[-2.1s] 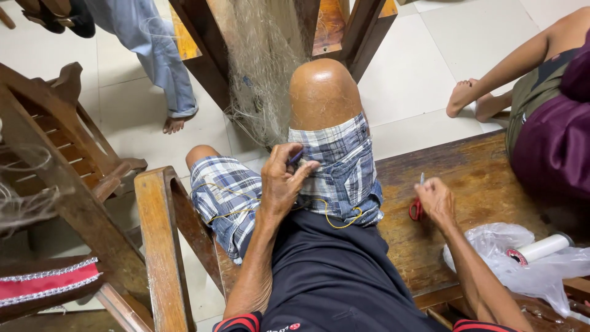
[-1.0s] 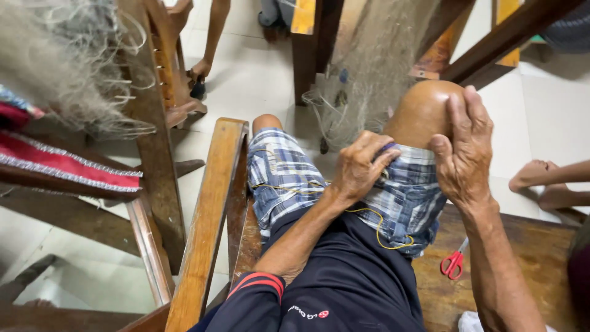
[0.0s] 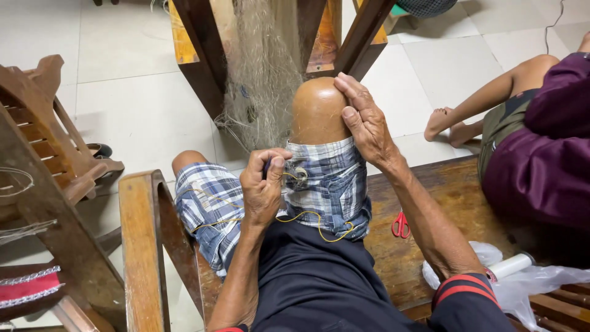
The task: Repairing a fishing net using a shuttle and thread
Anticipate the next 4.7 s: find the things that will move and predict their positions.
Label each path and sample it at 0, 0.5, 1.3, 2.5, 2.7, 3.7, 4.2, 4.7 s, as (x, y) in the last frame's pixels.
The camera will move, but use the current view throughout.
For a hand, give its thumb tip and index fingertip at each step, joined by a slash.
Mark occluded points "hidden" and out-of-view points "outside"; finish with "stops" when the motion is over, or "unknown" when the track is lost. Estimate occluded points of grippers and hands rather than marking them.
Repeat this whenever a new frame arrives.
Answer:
blue netting shuttle: (268, 164) (258, 162) (246, 172) (302, 181) (317, 170) (255, 25) hidden hidden
translucent nylon fishing net: (263, 83) (260, 84) (262, 88) (264, 85) (271, 76) (290, 68) (280, 73) (271, 77)
left hand: (279, 155)/(283, 157) (270, 153)/(273, 157) (260, 162)/(262, 163) (319, 186)/(307, 161) (321, 173)/(319, 160) (249, 32)/(244, 24) unknown
right hand: (345, 108)/(336, 79) (350, 109)/(345, 78) (311, 189)/(327, 146) (330, 158)/(331, 157) (330, 162)/(330, 160) (429, 27)/(436, 32) unknown

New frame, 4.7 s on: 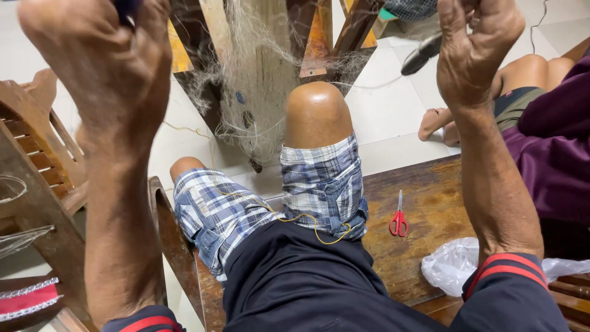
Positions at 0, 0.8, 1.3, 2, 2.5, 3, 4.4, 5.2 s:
blue netting shuttle: hidden (198, 211) (233, 213) (212, 216) (192, 221) (164, 226) (217, 237) (210, 215)
translucent nylon fishing net: (263, 74) (257, 99) (260, 103) (256, 108) (247, 120) (252, 112) (260, 102) (254, 102)
right hand: outside/(449, 4) (366, 189)/(368, 190) (371, 191)/(369, 193) (370, 192)/(366, 191) (374, 184)/(373, 184) (365, 194)/(361, 196) (415, 180)/(412, 189) (366, 202)/(363, 201)

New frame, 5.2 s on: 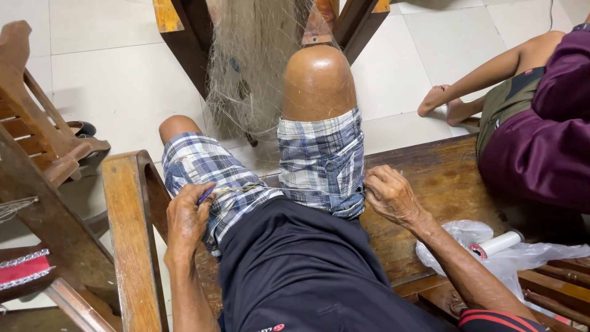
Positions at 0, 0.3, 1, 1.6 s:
blue netting shuttle: (206, 195) (217, 194) (227, 195) (239, 146)
left hand: (214, 196)/(217, 183) (226, 192)/(225, 178) (247, 191)/(246, 176) (259, 138)/(253, 120)
right hand: (368, 185)/(365, 184) (369, 197)/(366, 182) (377, 169)/(380, 175) (386, 139)/(390, 134)

